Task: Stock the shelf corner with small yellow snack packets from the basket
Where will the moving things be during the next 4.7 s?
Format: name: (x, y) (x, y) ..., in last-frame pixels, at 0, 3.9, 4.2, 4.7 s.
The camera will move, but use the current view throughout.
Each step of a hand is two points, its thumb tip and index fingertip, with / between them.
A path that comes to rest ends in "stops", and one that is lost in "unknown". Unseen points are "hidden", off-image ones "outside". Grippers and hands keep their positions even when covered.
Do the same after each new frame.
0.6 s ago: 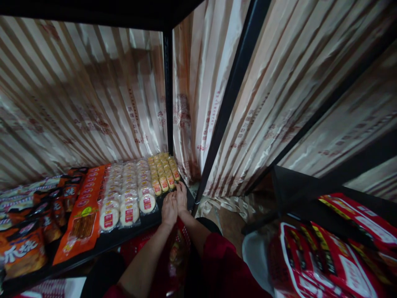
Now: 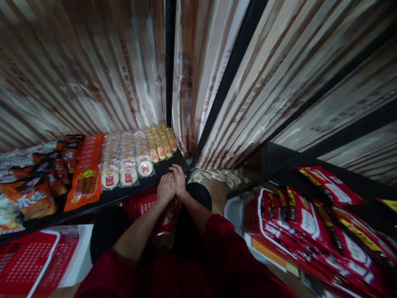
left hand: (172, 180)/(174, 175) (163, 203)/(163, 204) (164, 200)/(163, 203) (167, 196)/(164, 197)
right hand: (174, 177)/(169, 169) (164, 199)/(164, 200) (163, 196)/(166, 197) (167, 194)/(168, 198)

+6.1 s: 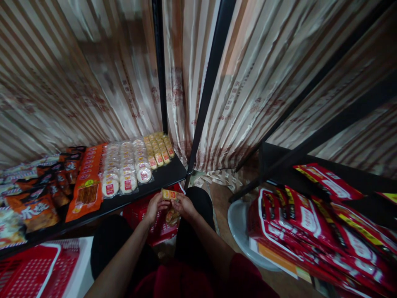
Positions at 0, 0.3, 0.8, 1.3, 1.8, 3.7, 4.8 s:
small yellow snack packet: (169, 195) (167, 192) (168, 189) (167, 184) (166, 176) (172, 154) (171, 154)
left hand: (163, 193)/(166, 195) (168, 193)/(166, 194) (168, 189)/(166, 191) (167, 186)/(166, 189) (166, 178)/(165, 180) (173, 163)/(173, 158) (171, 165)/(169, 157)

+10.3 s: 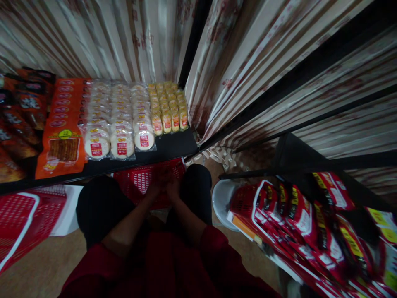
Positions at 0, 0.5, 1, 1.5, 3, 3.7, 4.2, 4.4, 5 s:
small yellow snack packet: hidden (159, 182) (158, 179) (166, 176) (168, 171) (171, 144) (165, 134) (164, 131) (162, 130)
right hand: (168, 180)/(167, 172) (170, 181)/(165, 176) (166, 177)/(165, 176) (173, 171)/(175, 165) (165, 176)/(166, 164) (169, 150)/(173, 144) (166, 140)/(169, 134) (165, 140)/(167, 133) (165, 140)/(166, 133)

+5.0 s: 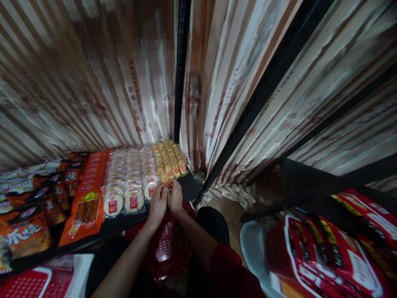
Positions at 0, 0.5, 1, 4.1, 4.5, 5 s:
left hand: (165, 190)/(166, 185) (164, 190)/(164, 184) (164, 191)/(166, 185) (173, 244)/(175, 239) unknown

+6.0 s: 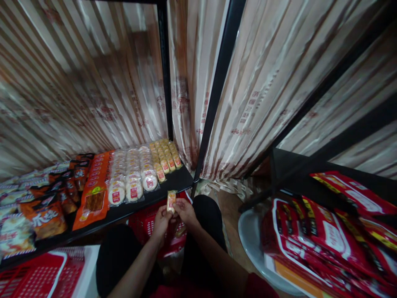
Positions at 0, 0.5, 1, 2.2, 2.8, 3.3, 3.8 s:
small yellow snack packet: (171, 201) (175, 196) (174, 184) (169, 172) stops
right hand: (172, 204)/(174, 203) (178, 201)/(176, 197) (175, 191)/(175, 183) (170, 177)/(173, 169) (169, 176)/(170, 170) (168, 176)/(170, 171) (170, 178)/(170, 174)

